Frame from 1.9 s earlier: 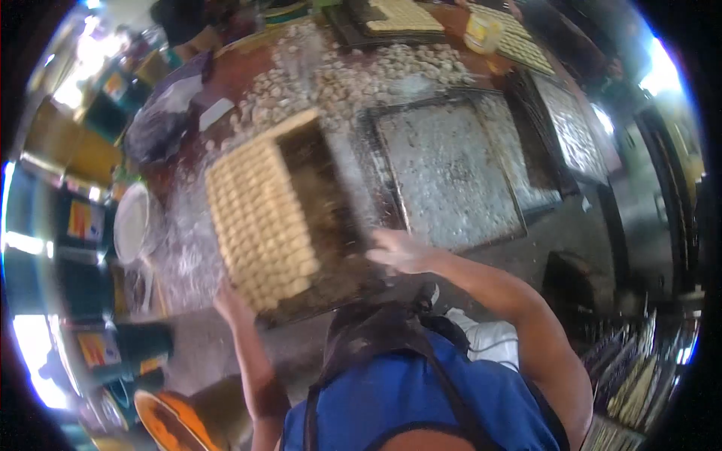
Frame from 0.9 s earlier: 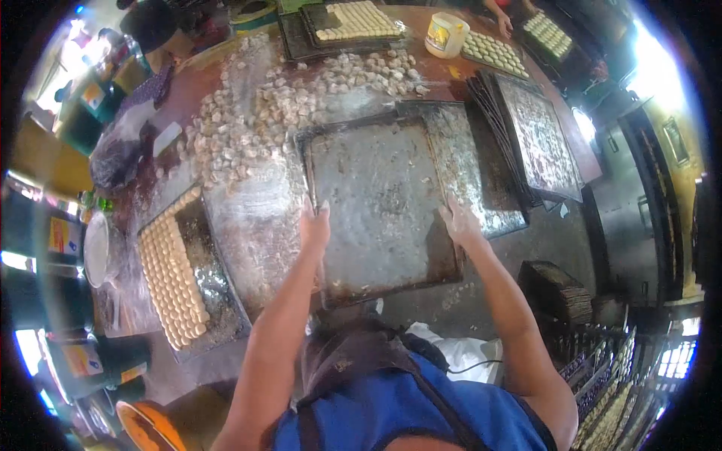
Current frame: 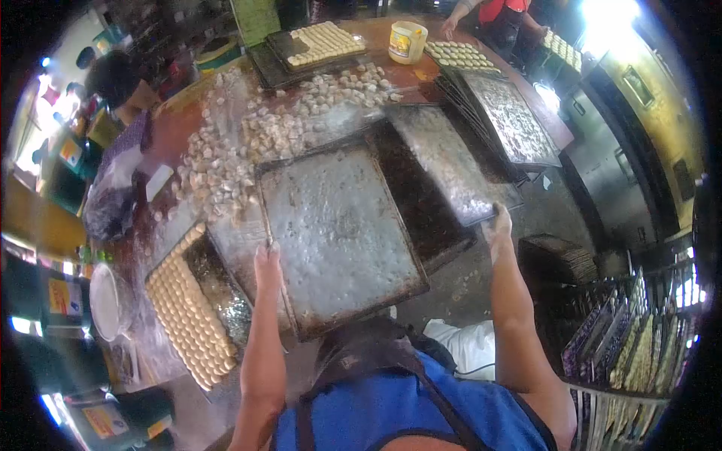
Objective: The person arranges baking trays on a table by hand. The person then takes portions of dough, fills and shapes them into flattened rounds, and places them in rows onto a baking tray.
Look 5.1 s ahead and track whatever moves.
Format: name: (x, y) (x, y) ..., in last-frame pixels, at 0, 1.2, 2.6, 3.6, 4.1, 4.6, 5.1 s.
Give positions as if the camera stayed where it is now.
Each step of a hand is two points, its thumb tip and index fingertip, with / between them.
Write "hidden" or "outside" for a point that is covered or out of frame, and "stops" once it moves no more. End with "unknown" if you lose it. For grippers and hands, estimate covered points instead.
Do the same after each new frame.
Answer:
mottled metal baking tray: (442, 163) (396, 204) (393, 200) (394, 194) stops
left hand: (276, 246)/(275, 244) (348, 211)/(326, 200) (355, 216)/(334, 202) (258, 260)/(245, 248) (256, 255)/(247, 246) (215, 243)/(232, 228) (240, 253)/(254, 244)
right hand: (495, 201)/(491, 198) (452, 199)/(458, 197) (429, 146)/(446, 144) (225, 153)/(229, 136) (233, 198)/(245, 177) (198, 289)/(212, 251) (260, 270)/(259, 258)

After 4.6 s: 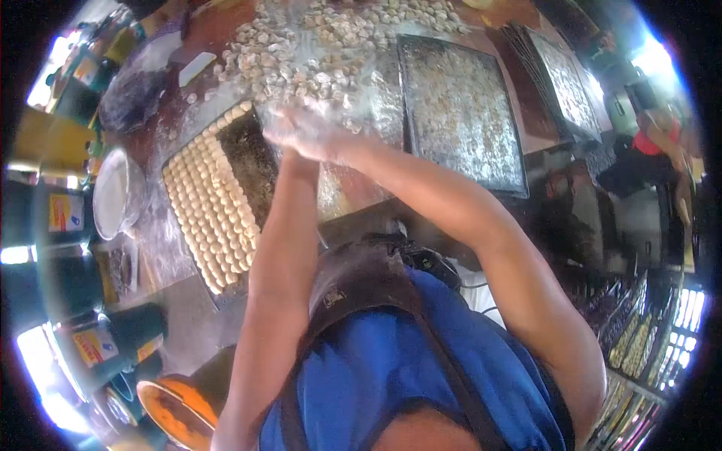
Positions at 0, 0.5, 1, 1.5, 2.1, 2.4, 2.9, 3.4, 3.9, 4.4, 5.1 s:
dough portion: hidden hidden hidden (247, 193) (309, 141) (325, 165) (352, 172) (352, 174) (349, 169) (411, 42) (410, 43)
dough portion: hidden hidden hidden hidden hidden hidden hidden hidden hidden (294, 133) (325, 110)
left hand: (280, 102)/(301, 91) (303, 121)/(318, 117) (248, 207)/(250, 208) (244, 189)/(238, 183) (308, 138)/(311, 133) (315, 169)/(318, 154) (343, 172)/(345, 156) (350, 179)/(346, 162) (255, 235)/(251, 224) (292, 153)/(285, 148) (323, 124)/(323, 111)
right hand: (260, 134)/(276, 106) (320, 144)/(318, 134) (335, 124)/(326, 113) (349, 152)/(349, 151) (321, 136)/(320, 117) (328, 168)/(321, 149) (353, 167)/(348, 158) (352, 162)/(340, 151) (341, 166)/(351, 154) (405, 41)/(408, 40) (334, 121)/(333, 100)

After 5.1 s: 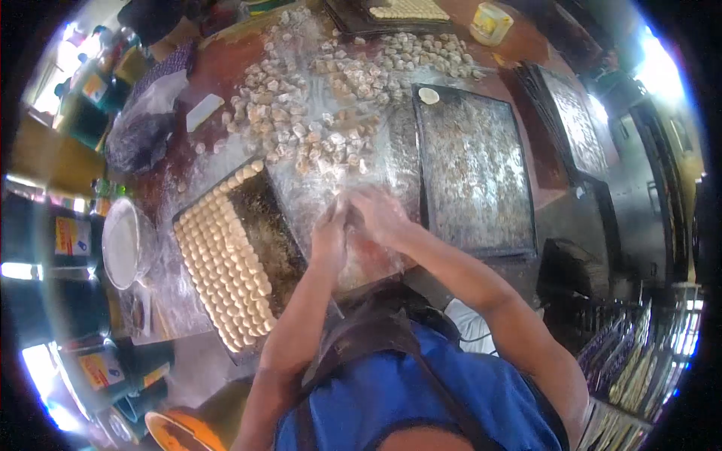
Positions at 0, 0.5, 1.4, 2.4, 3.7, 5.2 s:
dough portion: (347, 206) (343, 241) (360, 230) (428, 110) stops
dough portion: hidden hidden hidden (353, 219) (363, 228) (443, 132)
left hand: (341, 204)/(341, 186) (335, 239)/(340, 223) (357, 252)/(356, 238) (342, 217)/(344, 209) (350, 249)/(350, 223) (253, 247)/(250, 244)
right hand: (352, 200)/(351, 177) (347, 240)/(344, 233) (363, 233)/(355, 220) (421, 120)/(425, 108) (363, 230)/(359, 217) (436, 136)/(446, 124)

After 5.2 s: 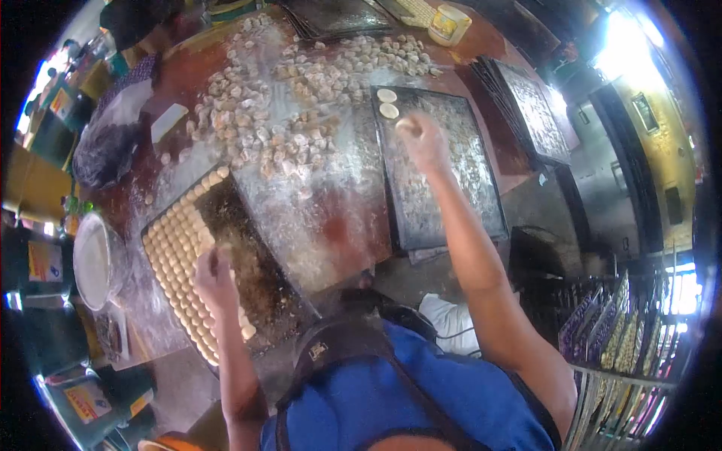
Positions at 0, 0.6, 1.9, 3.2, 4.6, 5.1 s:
dough portion: (222, 249) (296, 236) (339, 229) (397, 146) stops
dough portion: hidden hidden hidden (264, 222) (324, 241) (333, 231)
left hand: (224, 251)/(221, 249) (297, 234)/(295, 228) (329, 234)/(327, 222) (262, 219)/(260, 216) (313, 241)/(316, 230) (316, 240)/(317, 224)
right hand: (397, 128)/(407, 117) (344, 152)/(342, 146) (339, 230)/(333, 221) (393, 150)/(397, 140) (324, 240)/(320, 234) (337, 231)/(330, 216)

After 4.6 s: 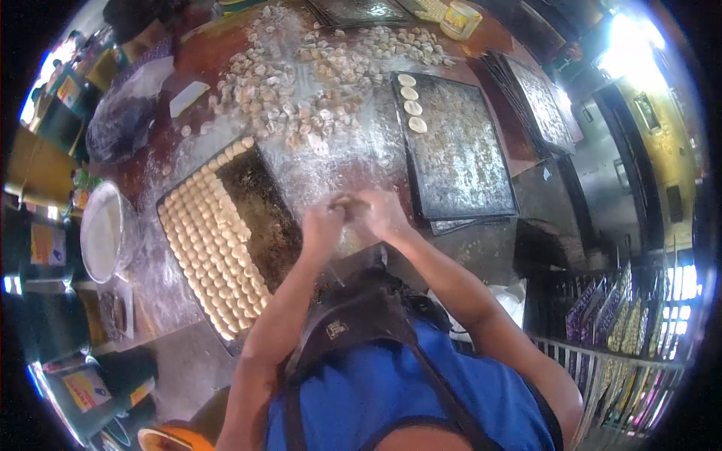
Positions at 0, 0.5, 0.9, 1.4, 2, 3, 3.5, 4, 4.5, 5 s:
dough portion: (351, 206) (355, 202) (353, 200) (376, 199) hidden (421, 143) stops
dough portion: hidden hidden hidden hidden (327, 207) (354, 208) (353, 205) (382, 187) (412, 169) (419, 166)
dough portion: hidden hidden hidden hidden hidden hidden hidden hidden (234, 205) (345, 207)
left hand: (342, 205)/(344, 195) (341, 207)/(343, 192) (318, 220)/(320, 202) (239, 224)/(235, 221) (337, 200)/(332, 193) (344, 216)/(348, 195) (344, 204)/(345, 192) (311, 223)/(303, 205) (236, 205)/(230, 204) (349, 204)/(349, 203)
right hand: (353, 203)/(349, 198) (362, 200)/(355, 185) (342, 196)/(338, 179) (375, 202)/(377, 185) (397, 125)/(399, 118) (358, 203)/(351, 193) (360, 199)/(351, 191) (316, 184)/(321, 169) (402, 176)/(406, 172) (403, 151)/(408, 148)

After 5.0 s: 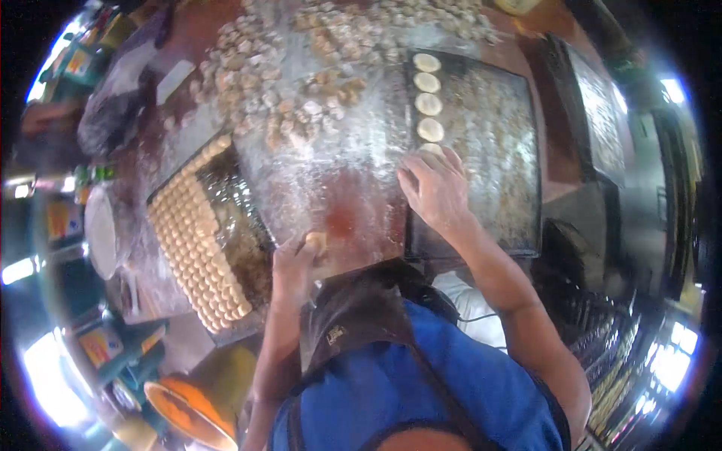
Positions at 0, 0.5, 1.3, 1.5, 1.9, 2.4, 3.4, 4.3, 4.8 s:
dough portion: (315, 241) (280, 244) (340, 235) (335, 226) (327, 231) (351, 264) (428, 221) stops
left hand: (317, 241)/(322, 235) (275, 239)/(279, 226) (327, 238)/(330, 217) (319, 237)/(319, 217) (316, 254)/(316, 235) (202, 223)/(200, 217) (333, 220)/(340, 220) (320, 228)/(326, 213) (332, 226)/(333, 207)
right hand: (398, 176)/(407, 168) (287, 240)/(275, 225) (343, 235)/(340, 221) (341, 226)/(339, 209) (312, 229)/(312, 208) (346, 264)/(349, 245) (341, 124)/(334, 117) (341, 232)/(334, 221) (340, 220)/(329, 199)

